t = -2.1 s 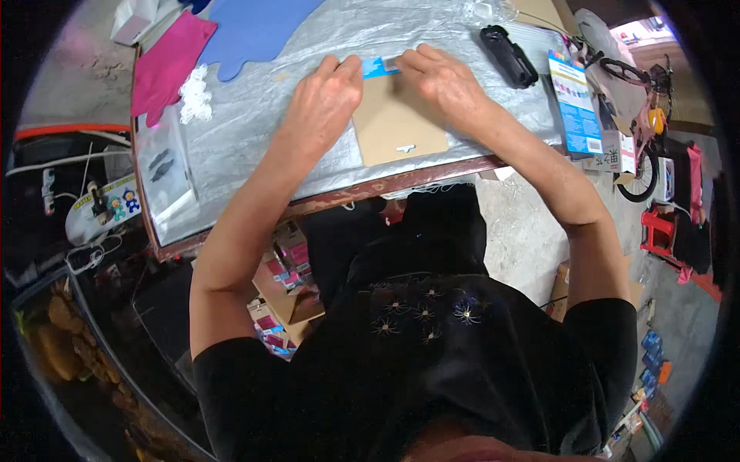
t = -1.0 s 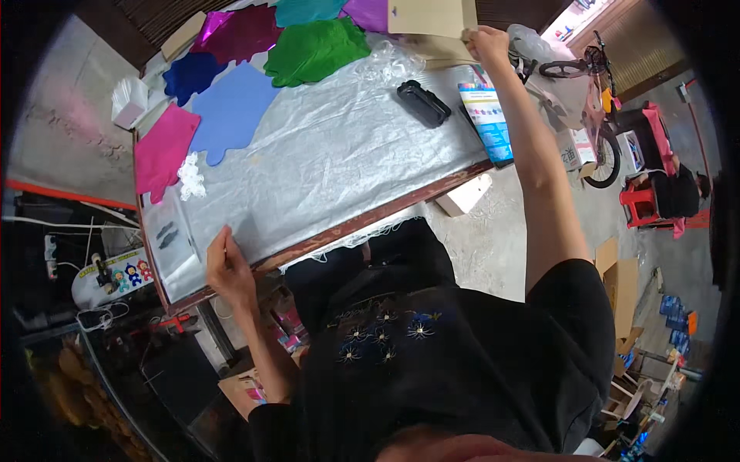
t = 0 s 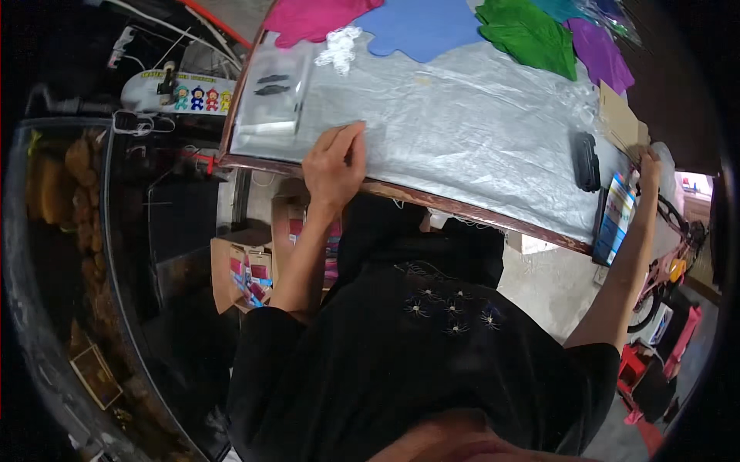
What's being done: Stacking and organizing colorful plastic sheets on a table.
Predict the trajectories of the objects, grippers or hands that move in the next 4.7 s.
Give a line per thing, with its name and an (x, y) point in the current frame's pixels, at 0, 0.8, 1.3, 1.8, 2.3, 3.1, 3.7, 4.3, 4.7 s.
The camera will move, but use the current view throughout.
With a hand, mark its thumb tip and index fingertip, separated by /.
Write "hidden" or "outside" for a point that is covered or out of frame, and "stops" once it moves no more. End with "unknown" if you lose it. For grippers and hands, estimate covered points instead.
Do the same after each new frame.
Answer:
pink foil star sheet: (318, 14) (318, 14) (318, 14) (318, 14) (318, 14) (318, 14) (321, 4) outside (330, 7)
left hand: (356, 138)/(359, 127) (335, 80)/(337, 68) (313, 89)/(292, 74) (273, 47)/(275, 37) (287, 52)/(283, 39) (313, 56)/(315, 37) (348, 18)/(340, 11) (350, 12)/(351, 10) outside
right hand: (639, 146)/(636, 142) (528, 174)/(533, 148) (509, 177)/(512, 159) (508, 179)/(510, 163) (508, 179)/(509, 165) (510, 183)/(509, 167) (509, 183)/(509, 170) (390, 28)/(362, 4) (358, 32)/(355, 15)

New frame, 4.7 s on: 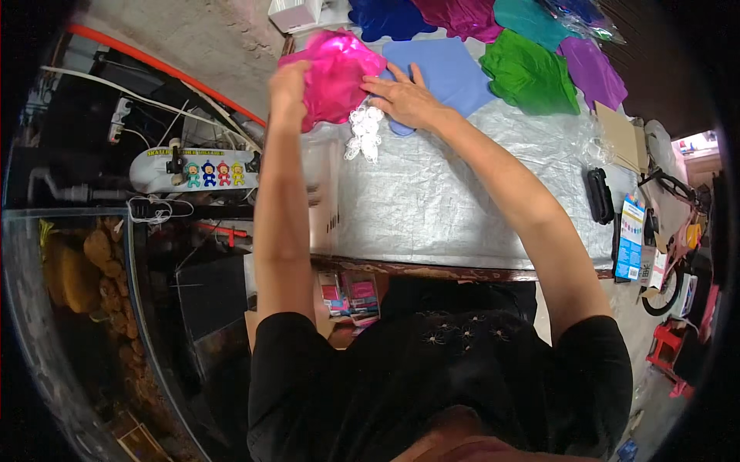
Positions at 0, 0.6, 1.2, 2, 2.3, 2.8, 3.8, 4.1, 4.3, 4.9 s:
pink foil star sheet: (335, 74) (199, 103) (516, 191) (507, 186) (503, 189) (501, 193) (499, 249) stops
light blue foil star sheet: (439, 74) (439, 74) (439, 74) (439, 74) (435, 71) (428, 65) (338, 10) (414, 56) (465, 99) (478, 170)
left hand: (306, 61)/(312, 64) (160, 78)/(160, 82) (482, 227)/(490, 218) (447, 118)/(442, 109) (442, 104)/(440, 99) (448, 97)/(448, 92) outside outside (493, 187)/(508, 180) (428, 187)/(419, 179)
right hand: (371, 102)/(364, 83) (366, 99)/(361, 84) (580, 187)/(584, 159) (507, 228)/(503, 196) (505, 232)/(500, 199) (506, 234)/(500, 204) (449, 121)/(451, 95) (464, 103)/(466, 83) (551, 119)/(540, 103) (534, 216)/(534, 188)

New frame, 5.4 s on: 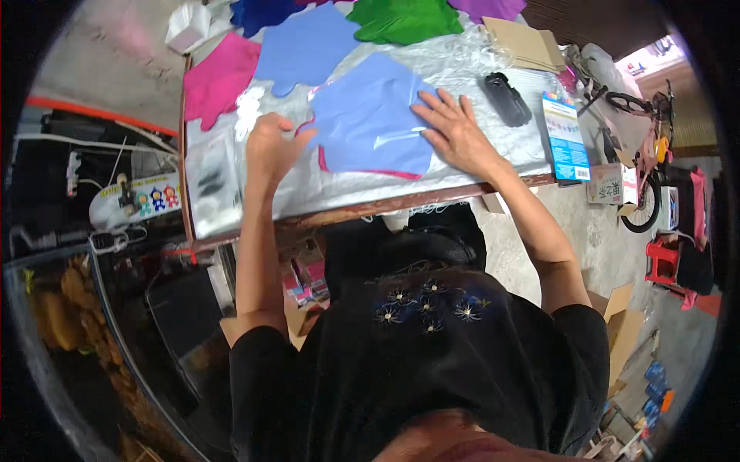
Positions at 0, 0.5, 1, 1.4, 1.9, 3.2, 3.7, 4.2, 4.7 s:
light blue foil star sheet: (372, 118) (372, 144) (370, 152) (363, 150) (363, 150) (363, 150) (342, 146) (331, 159) (331, 159)
green foil star sheet: (405, 17) (405, 17) (412, 7) (408, 9) outside (399, 110) (395, 110) (380, 117) (379, 148)
left hand: (310, 129)/(292, 125) (409, 43)/(409, 38) (402, 43)/(401, 36) (399, 36)/(394, 35) outside (324, 151)/(318, 115) (317, 144)/(311, 109) (309, 121)/(309, 94) (467, 15)/(475, 9)
right hand: (427, 130)/(418, 105) (427, 139)/(416, 112) (427, 143)/(419, 110) (431, 76)/(423, 48) (402, 33)/(407, 18) (446, 109)/(443, 108) (441, 113)/(439, 116) (424, 159)/(434, 123) (510, 34)/(516, 18)

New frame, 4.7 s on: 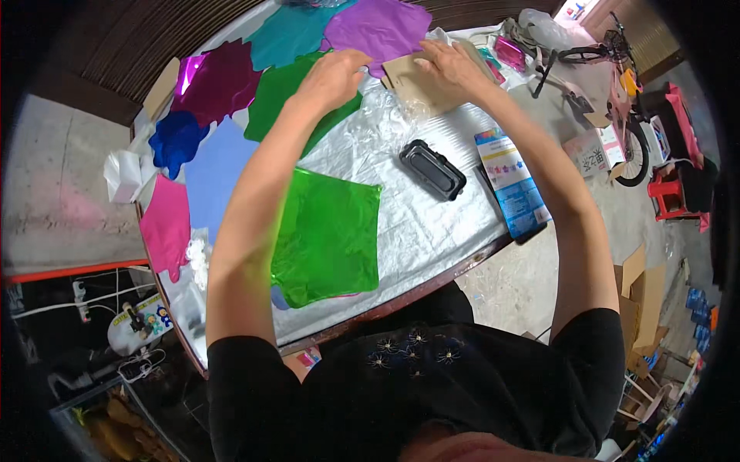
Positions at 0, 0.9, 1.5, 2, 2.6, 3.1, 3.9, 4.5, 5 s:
pink foil star sheet: (345, 296) hidden hidden hidden hidden hidden (279, 291) (285, 287) (267, 288)
light blue foil star sheet: (279, 298) (279, 298) (279, 298) (279, 298) (279, 298) (279, 298) (283, 285) (290, 281) (272, 282)
green foil star sheet: (324, 237) (324, 237) (324, 237) (324, 237) (324, 237) (324, 237) (324, 237) (304, 251) (263, 255)
purple foil star sheet: (377, 29) (376, 26) (372, 27) (379, 24) (351, 92) (314, 207) (341, 212) (341, 209) (315, 220)
left hand: (362, 71)/(368, 58) (414, 52)/(396, 44) (399, 46)/(389, 40) (401, 34)/(395, 31) outside (299, 249)/(316, 246) (254, 264)/(247, 264) (260, 258)/(247, 252) (246, 261)/(235, 249)
right hand: (419, 66)/(421, 41) (426, 84)/(430, 57) (419, 60)/(413, 33) (408, 52)/(408, 41) (392, 55)/(395, 39) (383, 125)/(366, 160) (392, 195)/(392, 193) (393, 197)/(390, 193) (362, 209)/(361, 206)

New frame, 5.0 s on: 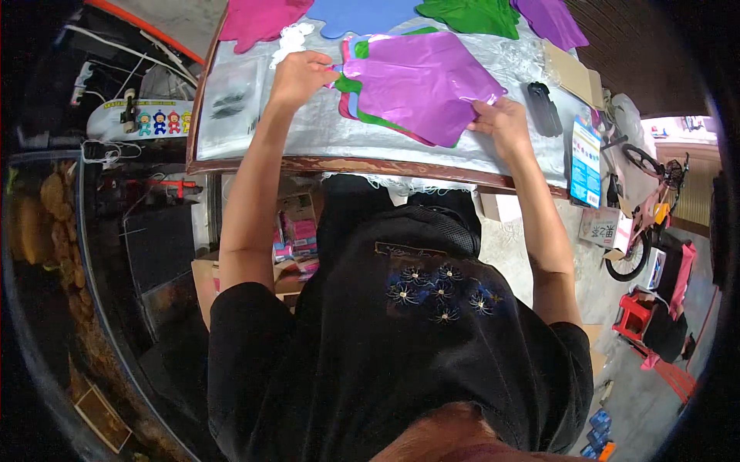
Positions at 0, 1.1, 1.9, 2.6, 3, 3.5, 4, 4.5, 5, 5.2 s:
green foil star sheet: (350, 84) (366, 88) stops
left hand: (335, 76)/(328, 63) (326, 28)/(325, 20) outside outside outside outside outside outside outside unknown
right hand: (476, 102)/(472, 102) (438, 124)/(443, 86) (462, 127)/(466, 91) (399, 8)/outside outside outside outside outside outside outside

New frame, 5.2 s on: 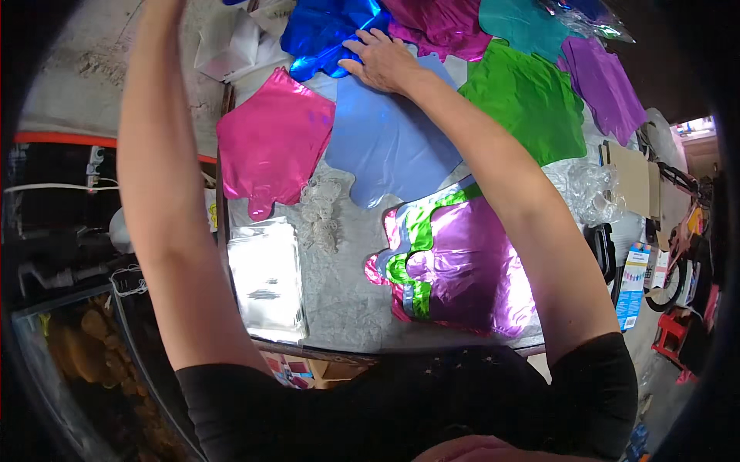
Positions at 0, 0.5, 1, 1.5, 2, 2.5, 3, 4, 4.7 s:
pink foil star sheet: (398, 304) (398, 304) (398, 304) (398, 304) (395, 295) (393, 292) (393, 295) (398, 299) (376, 301)
light blue foil star sheet: (408, 301) (408, 301) (408, 301) (408, 301) (408, 301) (408, 301) (407, 319) (409, 320) (383, 321)
green foil star sheet: (421, 297) (421, 297) (421, 297) (421, 297) (421, 297) (421, 297) (421, 297) (420, 314) (392, 316)
purple foil star sheet: (474, 266) (474, 266) (474, 266) (474, 266) (474, 266) (474, 266) (474, 266) (474, 266) (400, 278)
dark blue foil star sheet: (235, 2) (316, 65) (497, 266) (505, 245) (502, 240) (499, 246) (497, 242) (495, 240) (463, 255)
left hand: outside (254, 79)/(248, 46) (456, 316)/(472, 309) (435, 309)/(448, 303) (366, 249)/(355, 243) (372, 243)/(358, 242) (373, 252)/(363, 251) (384, 257)/(370, 255) (365, 255)/(352, 254)
right hand: (340, 66)/(346, 42) (373, 26)/(362, 38) (618, 222)/(546, 226) (549, 262)/(557, 261) (548, 270)/(550, 263) (555, 272)/(570, 242) (555, 269)/(569, 238) (553, 273)/(567, 240) (531, 271)/(546, 239)

